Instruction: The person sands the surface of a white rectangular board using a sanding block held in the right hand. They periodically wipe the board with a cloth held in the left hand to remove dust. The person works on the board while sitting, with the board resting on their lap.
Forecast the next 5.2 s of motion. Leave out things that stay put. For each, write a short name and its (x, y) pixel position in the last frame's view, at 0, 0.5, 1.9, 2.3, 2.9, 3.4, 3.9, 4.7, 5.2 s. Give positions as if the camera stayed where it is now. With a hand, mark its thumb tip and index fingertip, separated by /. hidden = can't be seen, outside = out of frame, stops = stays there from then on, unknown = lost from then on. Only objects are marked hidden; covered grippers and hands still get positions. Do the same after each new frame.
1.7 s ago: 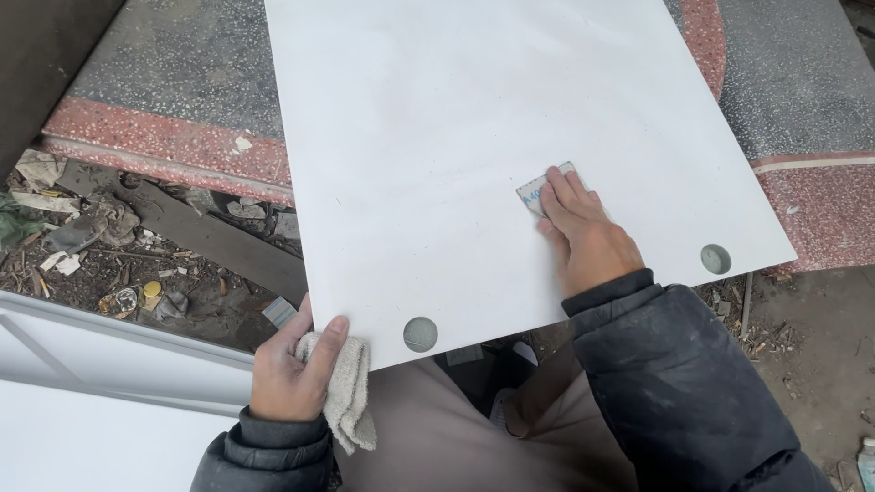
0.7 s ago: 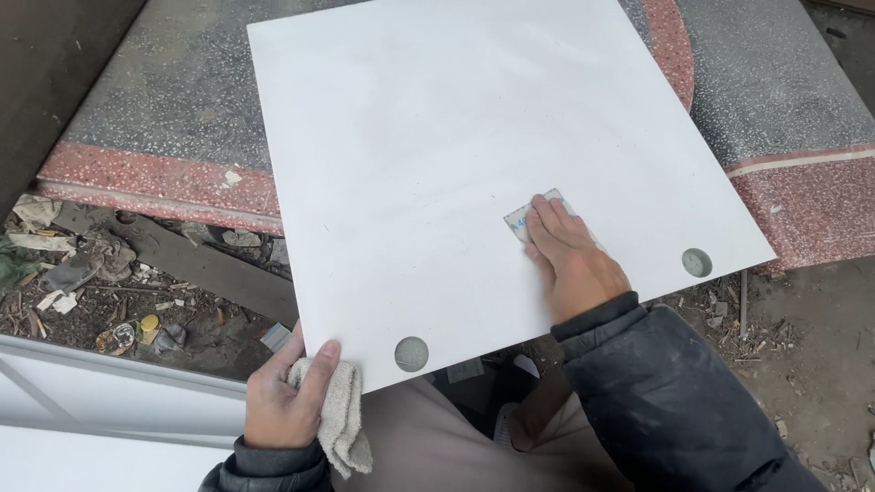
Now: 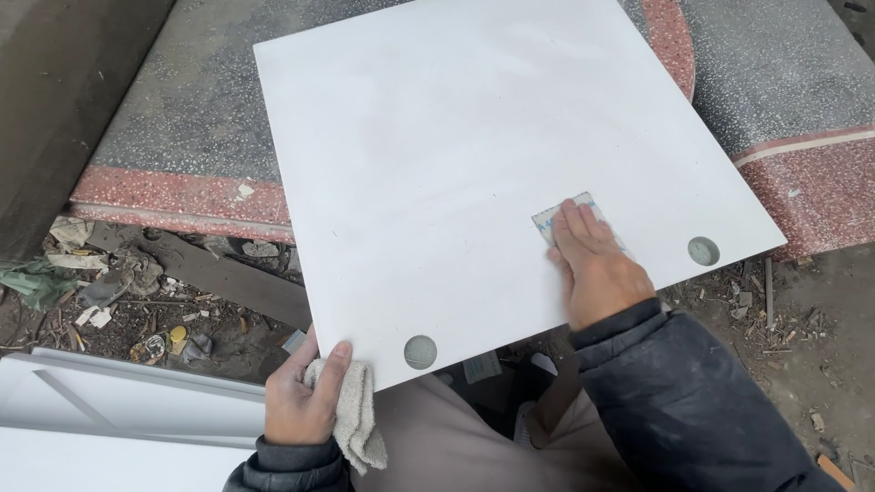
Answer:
white board with two round holes: (485, 171) (482, 172) (486, 171) (512, 160) (512, 149) (525, 147) (507, 160) stops
red sandpaper piece with printed backing: (569, 225) (463, 325) (607, 240) (719, 245) (689, 212) (699, 212) (688, 221) outside outside
beige cloth: (353, 410) (344, 412) (352, 408) (109, 409) (366, 280) (443, 343) (173, 150) (372, 123) (561, 130)
left hand: (343, 345)/(337, 314) (336, 346)/(330, 317) (338, 345)/(329, 315) (84, 404)/(68, 398) (345, 313)/(415, 274) (407, 372)/(460, 355) (215, 194)/(179, 164) (403, 148)/(401, 115) (592, 167)/(604, 133)
right hand: (555, 250)/(555, 214) (455, 359)/(431, 326) (611, 269)/(599, 235) (764, 245)/(752, 306) (717, 214)/(706, 253) (727, 212)/(708, 235) (716, 219)/(700, 252) outside outside

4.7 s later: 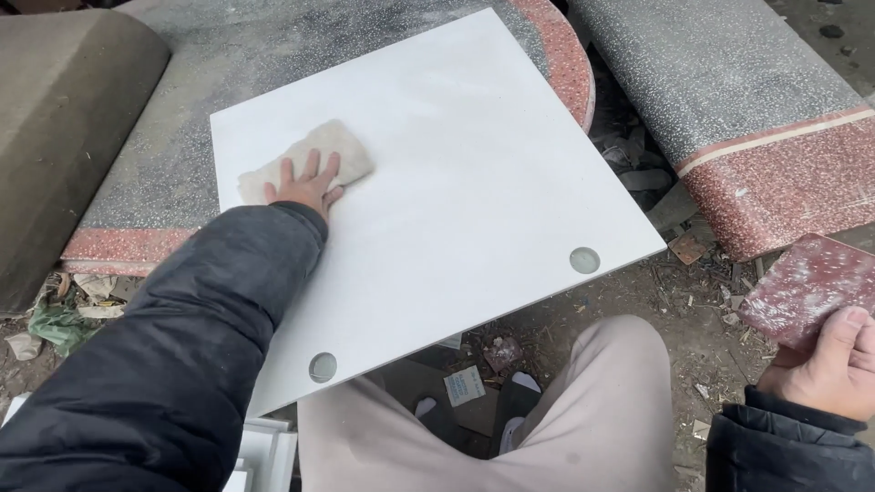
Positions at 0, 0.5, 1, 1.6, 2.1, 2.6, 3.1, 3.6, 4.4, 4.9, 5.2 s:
white board with two round holes: (410, 191) (410, 191) (410, 191) (410, 191) (389, 191) (381, 199) (382, 198) (389, 196) (380, 182) (378, 190) (378, 193)
red sandpaper piece with printed backing: (809, 290) (862, 353) (761, 312) (731, 298) (520, 276) (494, 297) (586, 213) (431, 326) (403, 256) (413, 287) (398, 246)
beige cloth: (309, 167) (477, 154) (573, 241) (298, 184) (272, 260) (275, 265) stops
left hand: (337, 185)/(337, 157) (510, 184)/(520, 152) (557, 289)/(596, 261) (319, 216)/(326, 179) (290, 304)/(302, 264) (294, 307)/(305, 266) (295, 308)/(305, 266) (298, 309)/(305, 266) (306, 304)/(312, 262) stops
right hand: (858, 314)/(842, 293) outside/(851, 388) (794, 324)/(761, 321) (718, 308)/(725, 306) (532, 299)/(502, 268) (482, 331)/(475, 289) (577, 237)/(576, 204) (437, 369)/(400, 333) (395, 287)/(384, 256) (406, 326)/(394, 289) (387, 276)/(380, 245)

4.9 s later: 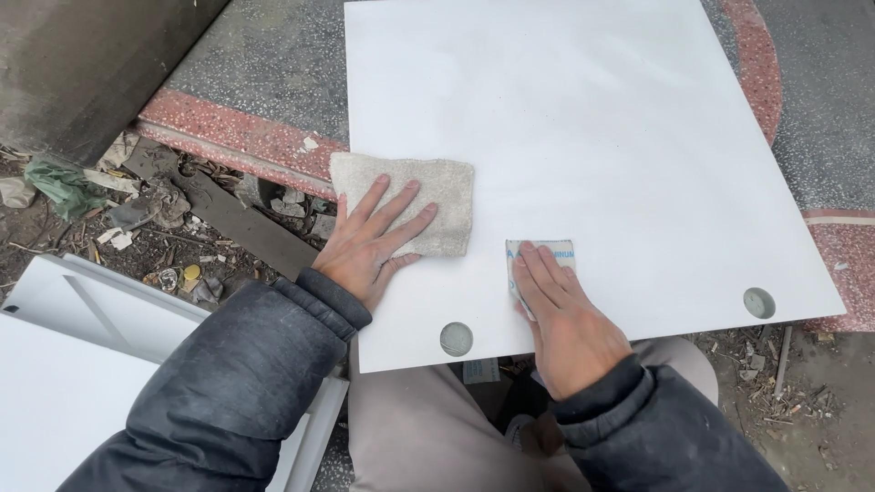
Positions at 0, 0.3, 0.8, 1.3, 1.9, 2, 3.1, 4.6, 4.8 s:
red sandpaper piece with printed backing: (540, 271) (531, 221) (554, 292) (542, 226) (532, 287) (525, 231) (537, 222) (524, 213) (518, 303)
right hand: (523, 309)/(515, 266) (510, 249)/(506, 213) (542, 330)/(530, 281) (519, 256)/(518, 217) (540, 328)/(511, 280) (507, 265)/(501, 224) (512, 249)/(513, 214) (497, 240)/(496, 203) (502, 347)/(485, 299)

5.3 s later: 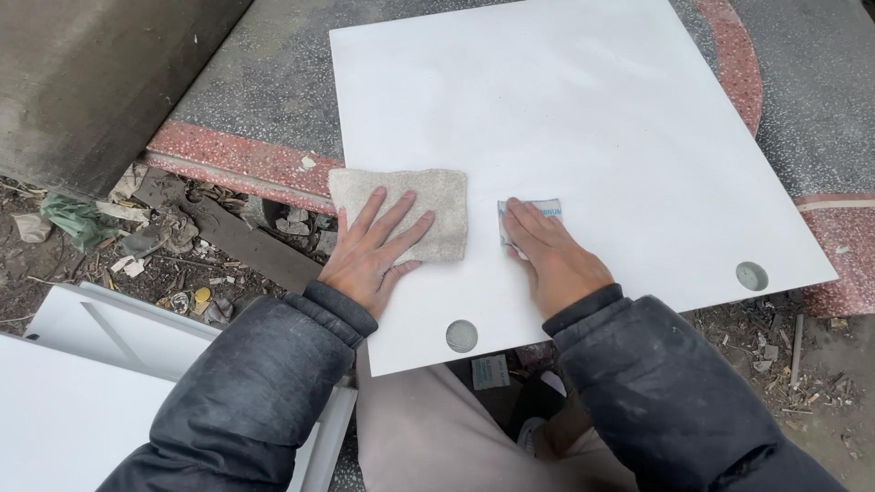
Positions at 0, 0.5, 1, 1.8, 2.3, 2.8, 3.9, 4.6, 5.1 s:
white board with two round holes: (547, 161) (546, 162) (552, 161) (633, 161) (633, 161) (633, 161) (605, 163) (610, 162) (577, 155)
red sandpaper piece with printed backing: (529, 223) (487, 255) (510, 264) hidden hidden hidden (655, 286) (605, 308) (862, 362)
beige cloth: (401, 213) (400, 214) (399, 211) (343, 250) (468, 305) (524, 290) (413, 270) (416, 264) (369, 202)
left hand: (420, 263)/(434, 220) (416, 261)/(420, 208) (413, 259)/(415, 204) (355, 308)/(362, 267) (473, 346)/(487, 312) (548, 338)/(555, 289) (442, 310)/(451, 257) (442, 309)/(451, 256) (391, 240)/(397, 200)
right hand: (513, 254)/(504, 218) (480, 294)/(460, 259) (521, 290)/(499, 258) unknown

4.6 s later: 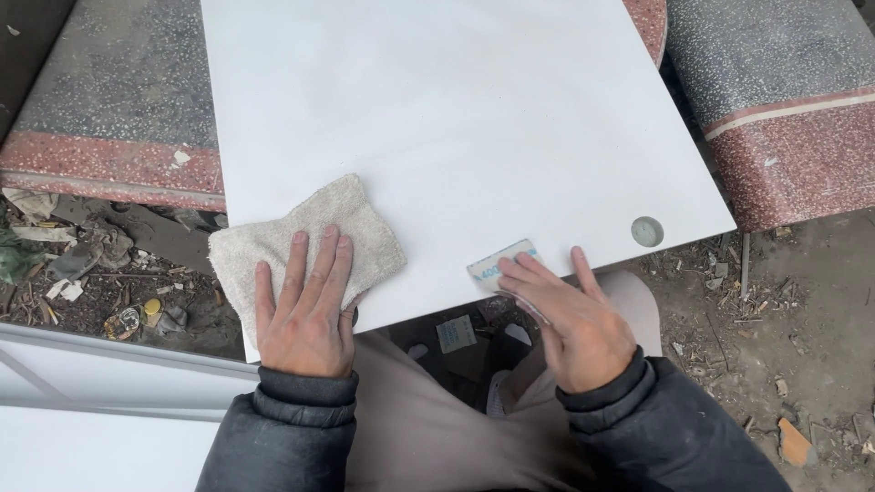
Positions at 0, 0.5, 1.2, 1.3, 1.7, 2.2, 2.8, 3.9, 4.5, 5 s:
white board with two round holes: (444, 120) (444, 112) (438, 113) (442, 118) (436, 121) (434, 109) (424, 115) (420, 100) (424, 98) (431, 105)
red sandpaper piece with printed backing: (506, 269) (761, 281) (491, 313) (538, 255) (597, 200) (676, 93) (544, 142) (608, 99) (609, 67) (609, 62)
beige cloth: (308, 254) (246, 195) (313, 161) (318, 164) (321, 166) (317, 164) (321, 166) (315, 159) stops
left hand: (349, 295)/(343, 240) (282, 232)/(281, 188) (366, 198)/(361, 153) (369, 198)/(363, 154) (372, 203)/(366, 157) (371, 203)/(366, 155) (373, 203)/(365, 154) (368, 203)/(368, 154) stops
right hand: (549, 301)/(509, 279) (770, 280)/(794, 287) (474, 337)/(461, 311) (522, 293)/(507, 270) (583, 245)/(559, 223) (636, 125)/(625, 104) (539, 159)/(524, 130) (579, 111)/(581, 85) (581, 93)/(584, 69) (580, 84)/(587, 59)

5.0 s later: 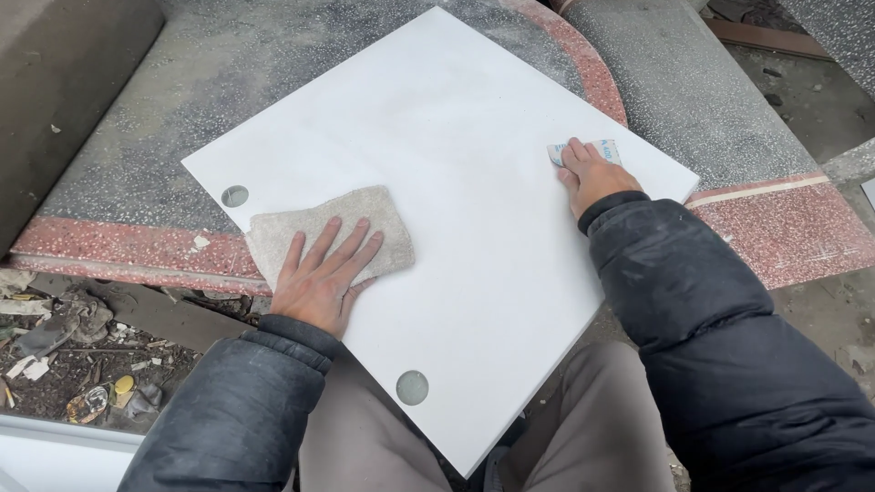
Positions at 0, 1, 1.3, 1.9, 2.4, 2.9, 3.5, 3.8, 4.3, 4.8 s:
white board with two round holes: (444, 205) (443, 210) (458, 207) (450, 208) (453, 210) (451, 208) (456, 209) (453, 206) (441, 191) (475, 176)
red sandpaper piece with printed backing: (584, 159) (600, 216) (591, 156) (565, 238) (563, 153) (559, 204) (605, 159) (558, 344) (731, 326) hidden
beige cloth: (331, 238) (327, 236) (335, 234) (329, 234) (333, 232) (329, 231) (334, 228) (328, 221) (243, 183) (490, 293)
left hand: (374, 279)/(380, 237) (371, 279)/(378, 236) (372, 278)/(381, 235) (367, 277)/(377, 236) (369, 278)/(381, 238) (366, 276)/(380, 237) (370, 275)/(385, 235) (357, 263)/(377, 225) (321, 181)/(289, 173) (464, 255)/(455, 254)
right hand: (560, 176)/(564, 155) (573, 225)/(576, 199) (559, 177)/(561, 155) (554, 254)/(535, 227) (553, 184)/(538, 162) (549, 226)/(533, 200) (581, 192)/(576, 167) (580, 359)/(537, 338) (797, 328)/(768, 326) unknown

